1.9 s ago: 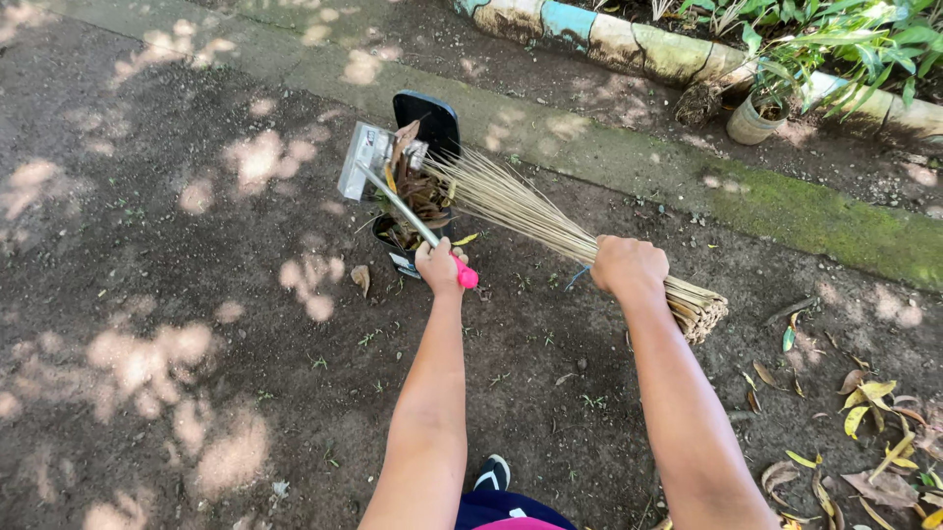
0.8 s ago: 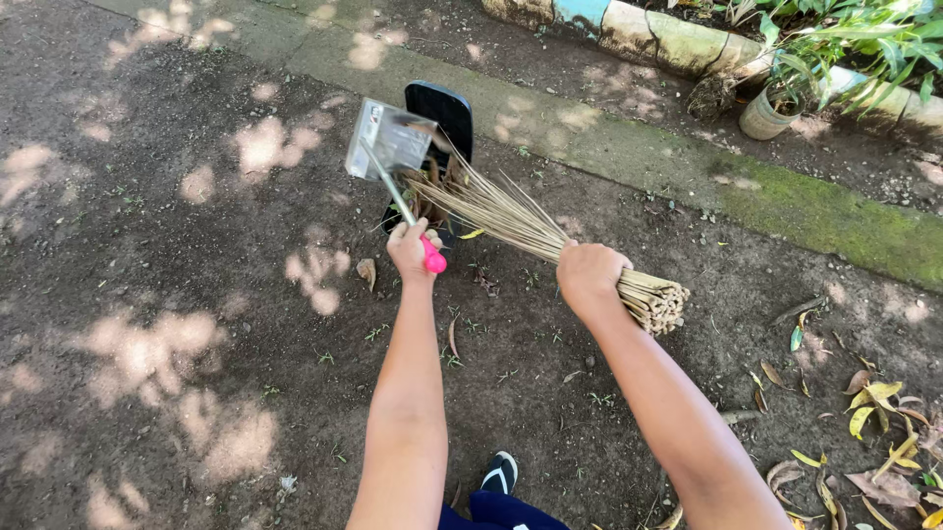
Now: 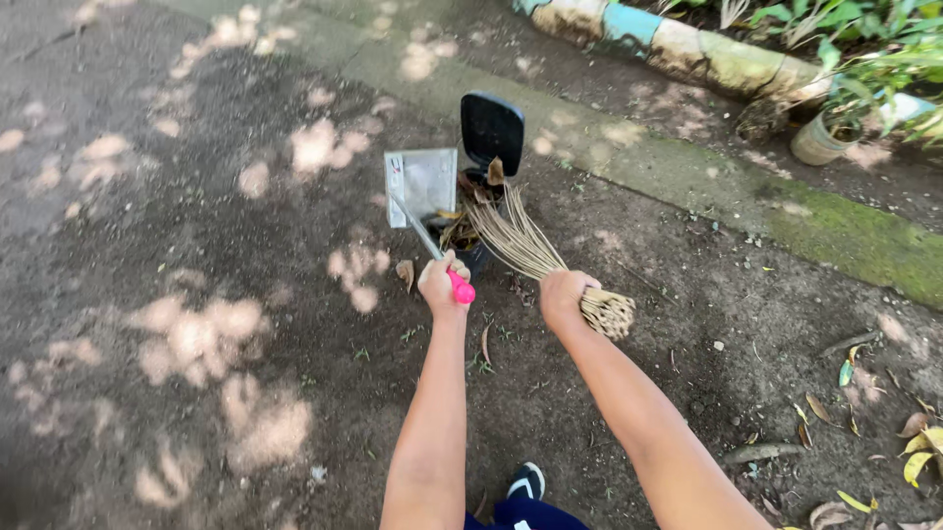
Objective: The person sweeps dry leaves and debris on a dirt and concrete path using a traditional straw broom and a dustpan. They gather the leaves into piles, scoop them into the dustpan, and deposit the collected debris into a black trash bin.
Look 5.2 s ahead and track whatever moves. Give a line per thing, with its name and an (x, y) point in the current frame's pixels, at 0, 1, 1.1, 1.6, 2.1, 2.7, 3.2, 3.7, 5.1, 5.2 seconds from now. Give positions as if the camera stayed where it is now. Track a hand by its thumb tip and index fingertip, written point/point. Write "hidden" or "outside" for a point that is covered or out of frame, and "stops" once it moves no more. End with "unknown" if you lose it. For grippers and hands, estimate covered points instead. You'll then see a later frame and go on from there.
straw broom: (538, 262) (642, 388) (642, 410) (672, 515) (582, 475) (487, 448) (459, 422) (399, 358) (402, 369) (390, 362)
metal dustpan with pink-tipped handle: (420, 188) (475, 199) (510, 217) (596, 393) (492, 397) (329, 383) (357, 373) (334, 350) (284, 305) (289, 305)
left hand: (449, 253)/(443, 265) (470, 243)/(477, 238) (491, 260)/(499, 253) (533, 387)/(544, 380) (452, 430)/(455, 426) (302, 408)/(303, 403) (326, 394)/(324, 391) (292, 357)/(288, 363) (267, 324)/(264, 326) (271, 326)/(267, 330)
right hand: (561, 292)/(566, 283) (659, 445)/(679, 434) (656, 466)/(677, 463) outside outside/(559, 522) (458, 471)/(467, 462) (458, 434)/(450, 435) (401, 364)/(393, 372) (385, 384)/(374, 384) (382, 382)/(371, 381)

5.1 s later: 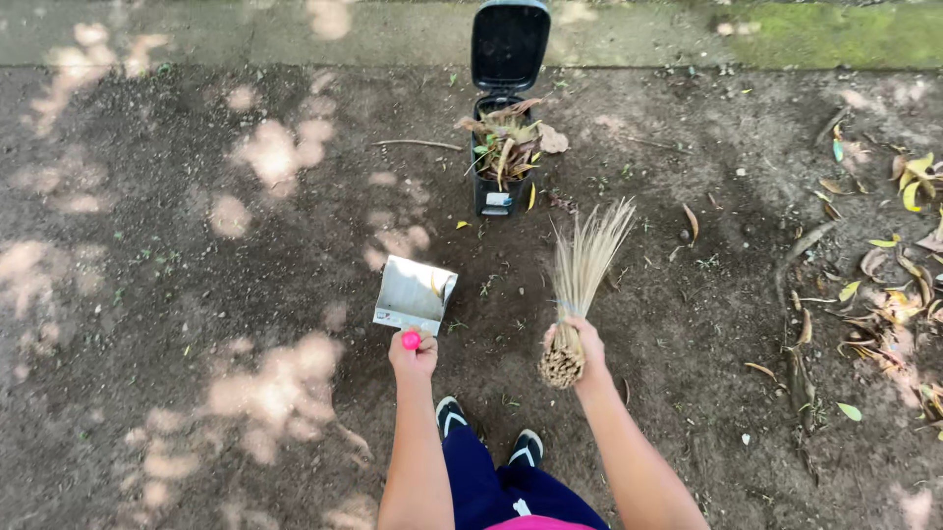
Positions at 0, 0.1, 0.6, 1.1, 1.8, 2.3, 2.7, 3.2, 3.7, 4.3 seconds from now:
straw broom: (576, 291) (564, 291) (507, 285) (575, 308) (741, 364) (730, 321) (788, 305) (683, 270) (597, 221) (641, 211)
metal dustpan with pink-tipped handle: (414, 296) (420, 293) (406, 280) (451, 268) (583, 285) (624, 295) (619, 273) (574, 261) (539, 217) (572, 200)
left hand: (408, 321)/(408, 324) (413, 321)/(413, 326) (397, 317)/(398, 324) (437, 292)/(435, 297) (559, 310)/(559, 312) (590, 315)/(591, 317) (601, 293)/(600, 296) (546, 266)/(545, 272) (519, 226)/(517, 233) (552, 210)/(553, 216)
right hand: (568, 312)/(556, 318) (567, 311)/(555, 316) (515, 301)/(502, 307) (593, 320)/(582, 327) (751, 382)/(736, 387) (743, 350)/(733, 349) (758, 343)/(765, 325) (673, 294)/(671, 282) (604, 244)/(592, 247) (639, 237)/(632, 237)

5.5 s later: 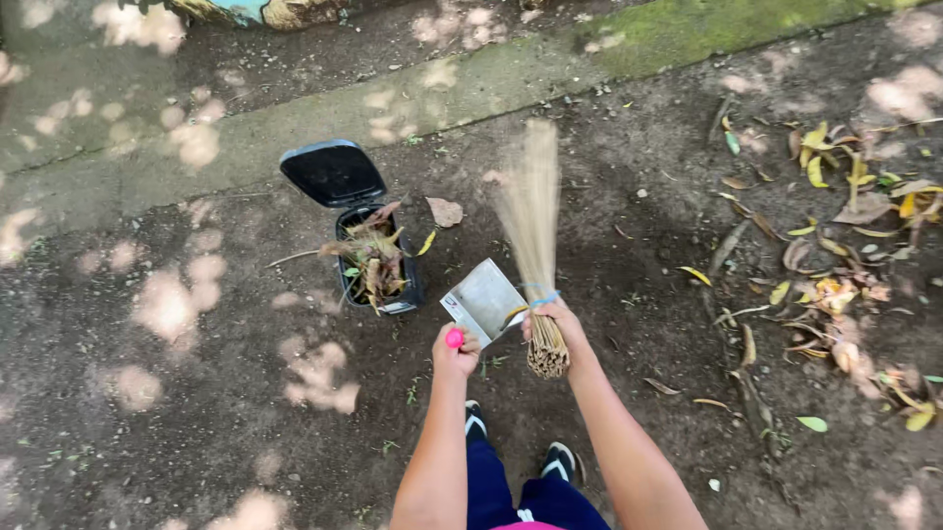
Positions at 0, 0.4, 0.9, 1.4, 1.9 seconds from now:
straw broom: (536, 262) (491, 258) (444, 231) (510, 232) (686, 271)
metal dustpan with pink-tipped handle: (485, 302) (453, 286) (450, 273) (458, 260) (526, 239)
narrow yellow leaf: (426, 243) (437, 237) (715, 207) stops
left hand: (453, 316)/(457, 326) (434, 300)/(432, 308) (427, 288)/(428, 297) (440, 272)/(438, 279) (501, 242)/(496, 248)
right hand: (536, 308)/(529, 307) (499, 273)/(494, 283) (462, 251)/(455, 261) (493, 270)/(493, 268) (631, 301)/(663, 289)

